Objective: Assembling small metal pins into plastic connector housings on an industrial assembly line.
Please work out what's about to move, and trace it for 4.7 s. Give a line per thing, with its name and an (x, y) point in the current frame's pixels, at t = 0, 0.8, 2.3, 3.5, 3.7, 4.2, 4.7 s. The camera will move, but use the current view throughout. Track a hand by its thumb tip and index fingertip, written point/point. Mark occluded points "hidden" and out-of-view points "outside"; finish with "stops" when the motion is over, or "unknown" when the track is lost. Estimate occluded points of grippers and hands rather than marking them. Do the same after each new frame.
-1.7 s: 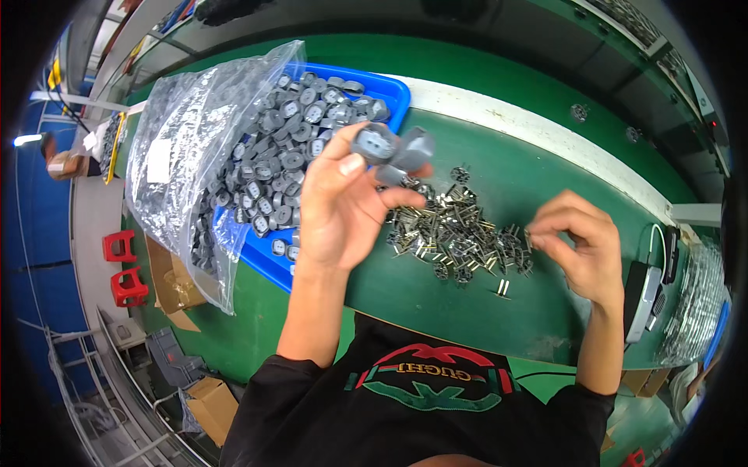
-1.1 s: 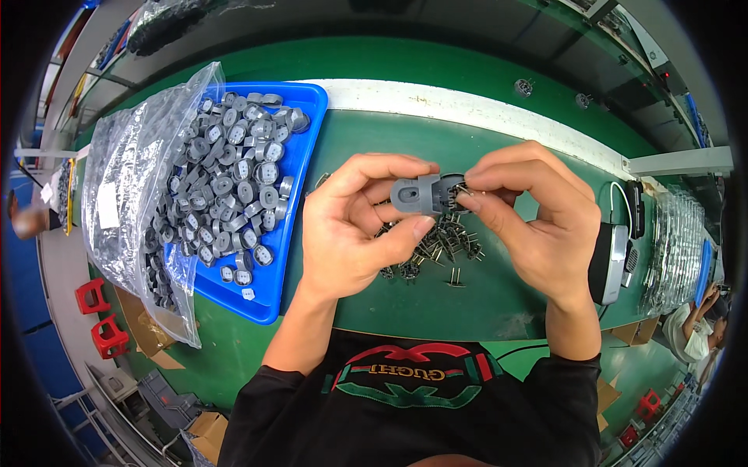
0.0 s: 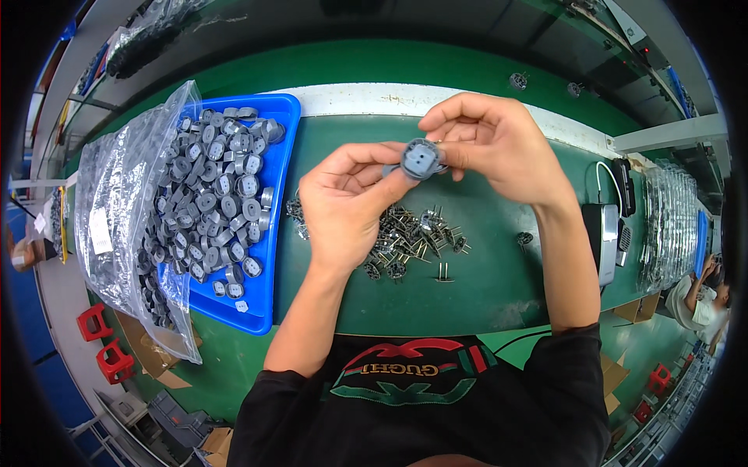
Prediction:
gray plastic connector housing: (421, 159) (440, 130) (579, 78) stops
gray plastic connector housing: (393, 172) (376, 148) (438, 152) (421, 151) (445, 79) (527, 66) (527, 66)
gray plastic connector housing: hidden hidden (391, 187) (360, 166) (353, 162) (329, 149) (393, 145)
metal pin insert: (436, 148) (448, 124) (580, 76) stops
metal pin insert: (525, 239) (525, 239) (491, 175) (424, 153) (445, 78) (528, 63) (528, 63)
left hand: (406, 170)/(396, 150) (425, 149)/(409, 102) (390, 149)/(415, 123) (404, 157)/(410, 141) (364, 134)/(388, 132) (300, 119)/(344, 114) (403, 148)/(399, 117)
right hand: (431, 148)/(424, 132) (460, 123)/(454, 110) (489, 180)/(485, 159) (432, 151)/(432, 134) (450, 84)/(457, 80) (491, 198)/(477, 186) (485, 220)/(474, 207)

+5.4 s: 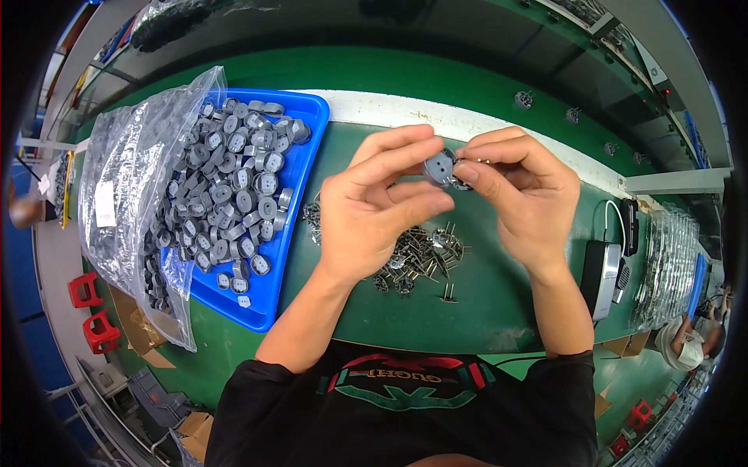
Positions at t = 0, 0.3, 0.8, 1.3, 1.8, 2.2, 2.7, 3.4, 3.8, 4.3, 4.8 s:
gray plastic connector housing: (438, 168) (443, 175) (455, 193) (456, 165) (517, 80) stops
gray plastic connector housing: hidden hidden hidden hidden hidden (262, 127) (217, 167) (509, 228) (468, 257) (447, 223) (488, 90)
metal pin insert: (463, 175) (479, 180) (466, 193) (460, 164) (518, 77) stops
metal pin insert: hidden hidden hidden hidden hidden (456, 246) (483, 263) (530, 241) (486, 260) (449, 228) (488, 87)
left hand: (439, 195)/(429, 143) (429, 194)/(441, 145) (430, 194)/(450, 155) (420, 164)/(414, 139) (304, 133)/(303, 111) (273, 127)/(278, 113) (260, 183)/(258, 141) (432, 247)/(466, 195) (426, 258)/(454, 213) (417, 238)/(437, 179) (297, 138)/(294, 111)
right hand: (460, 177)/(461, 153) (481, 177)/(486, 156) (477, 185)/(478, 174) (459, 153)/(455, 140) (495, 118)/(495, 100) (468, 264)/(468, 250) (494, 252)/(484, 247) (490, 229)/(504, 218) (464, 238)/(474, 228) (434, 217)/(434, 194) (488, 87)/(493, 78)

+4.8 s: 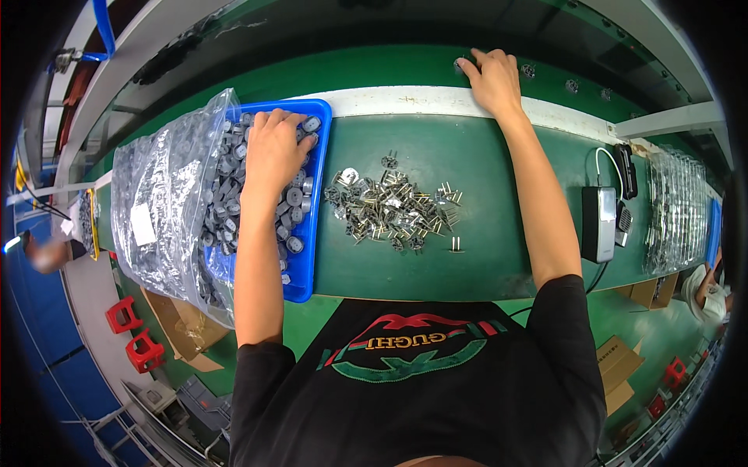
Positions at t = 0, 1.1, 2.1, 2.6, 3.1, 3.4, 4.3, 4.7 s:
gray plastic connector housing: (460, 67) (543, 83) stops
gray plastic connector housing: hidden (366, 143) (454, 177) (467, 193) (460, 194) (456, 193) (489, 190) (475, 156)
gray plastic connector housing: hidden (344, 158) (425, 188) (436, 202) (437, 204) (433, 202) (443, 208) (417, 193)
metal pin insert: (460, 64) (544, 80) stops
metal pin insert: hidden (486, 159) (494, 193) (487, 194) (464, 188) (458, 189) (495, 184) (476, 154)
left hand: (306, 140)/(299, 118) (353, 173)/(347, 141) (430, 211)/(434, 183) (437, 227)/(447, 196) (449, 231)/(455, 198) (444, 225)/(448, 196) (447, 233)/(454, 199) (423, 204)/(424, 172)
right hand: (463, 63)/(466, 53) (497, 190)/(494, 178) (500, 207)/(503, 199) (486, 215)/(493, 208) (464, 214)/(471, 205) (463, 206)/(467, 199) (465, 214)/(471, 204) (469, 156)/(472, 145)

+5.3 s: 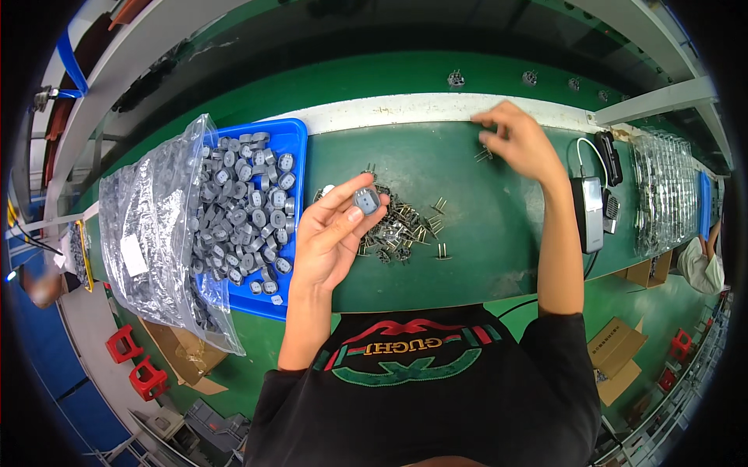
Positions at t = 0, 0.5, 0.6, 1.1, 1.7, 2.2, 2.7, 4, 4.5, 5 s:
gray plastic connector housing: (366, 200) (411, 207) (413, 213) (378, 211) (434, 83) (506, 88) stops
gray plastic connector housing: hidden hidden hidden hidden hidden (316, 169) (395, 190) (401, 204) (405, 170) (453, 81)
metal pin insert: (484, 153) (445, 211) (426, 212) (394, 203) (434, 80) (507, 86) stops
metal pin insert: hidden hidden hidden hidden hidden (455, 185) (447, 189) (402, 202) (406, 169) (453, 79)
left hand: (361, 209)/(367, 175) (408, 229)/(398, 189) (411, 232)/(402, 195) (402, 222)/(391, 193) (288, 170)/(277, 150) (317, 186)/(304, 156) (396, 211)/(389, 179) (423, 218)/(391, 195) (379, 200)/(363, 167) (277, 209)/(266, 192)
right hand: (485, 132)/(480, 118) (451, 211)/(452, 197) (437, 211)/(440, 201) (402, 198)/(403, 178) (433, 75)/(441, 61) (461, 200)/(465, 192) (454, 191)/(456, 184) (414, 207)/(427, 207) (418, 162)/(418, 153) (453, 94)/(460, 86)

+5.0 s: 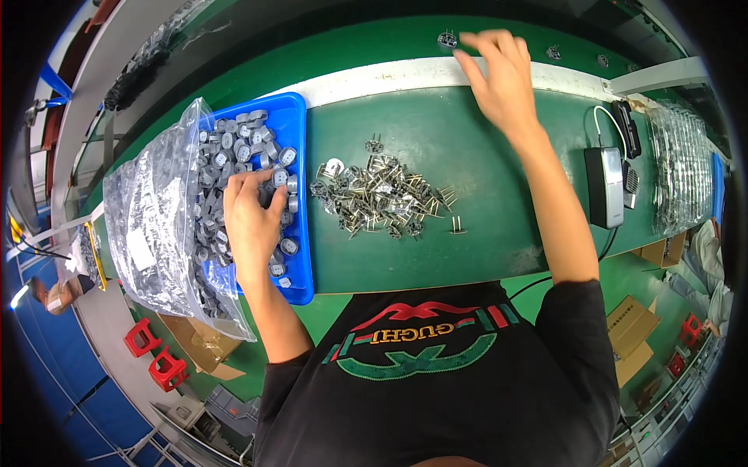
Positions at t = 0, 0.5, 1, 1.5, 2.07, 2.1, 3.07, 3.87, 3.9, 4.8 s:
gray plastic connector housing: hidden (265, 188) (420, 174) (426, 190) (427, 187) (426, 189) (485, 30) stops
gray plastic connector housing: hidden (255, 174) (394, 188) (403, 201) (401, 198) (400, 199) (318, 164) (340, 172) (339, 171) (377, 165)
metal pin insert: (457, 225) (451, 229) (456, 198) (435, 192) (437, 185) (436, 187) (486, 27) stops
metal pin insert: hidden hidden hidden hidden hidden hidden (448, 201) (447, 208) (448, 205) (486, 160)
left hand: (278, 191)/(266, 175) (251, 179)/(254, 159) (414, 200)/(417, 161) (426, 215)/(436, 174) (425, 212)/(432, 173) (425, 210)/(431, 172) (310, 178)/(322, 147) (335, 178)/(348, 147) (335, 178)/(348, 147) (366, 175)/(378, 146)
right hand: (457, 59)/(464, 50) (454, 238)/(458, 225) (460, 204)/(465, 188) (446, 193)/(447, 181) (440, 189)/(439, 169) (439, 191)/(437, 171) (456, 186)/(459, 177) (460, 199)/(459, 192) (463, 196)/(463, 189) (490, 164)/(495, 157)

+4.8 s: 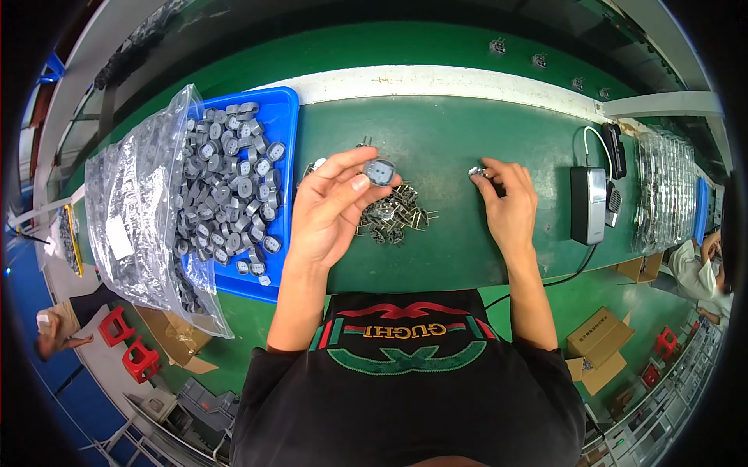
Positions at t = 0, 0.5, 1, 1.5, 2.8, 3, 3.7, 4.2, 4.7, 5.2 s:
gray plastic connector housing: (379, 172) (411, 205) (390, 200) (435, 51) (487, 62) stops
gray plastic connector housing: hidden hidden hidden hidden (345, 168) (381, 184) (419, 225) (433, 117) (433, 41) (433, 41)
gray plastic connector housing: hidden hidden hidden hidden (327, 180) (361, 188) (405, 216) (333, 179) (323, 182) (331, 180)
metal pin insert: (477, 172) (421, 200) (402, 193) (441, 49) (488, 60) stops
metal pin insert: hidden hidden hidden hidden (474, 193) (464, 194) (417, 227) (434, 115) (434, 40) (434, 40)
left hand: (359, 178)/(373, 149) (400, 205)/(408, 176) (397, 198)/(404, 168) (276, 166)/(261, 152) (343, 187)/(334, 162) (382, 204)/(377, 171) (415, 235)/(420, 201) (355, 197)/(344, 161) (305, 182)/(318, 160) (314, 187)/(333, 159)
right hand: (479, 175)/(484, 168) (430, 198)/(435, 188) (418, 189)/(418, 175) (451, 52)/(450, 43) (487, 193)/(488, 185) (474, 193)/(473, 183) (438, 213)/(435, 201) (437, 118)/(443, 106) (419, 76)/(422, 69) (456, 149)/(452, 141)

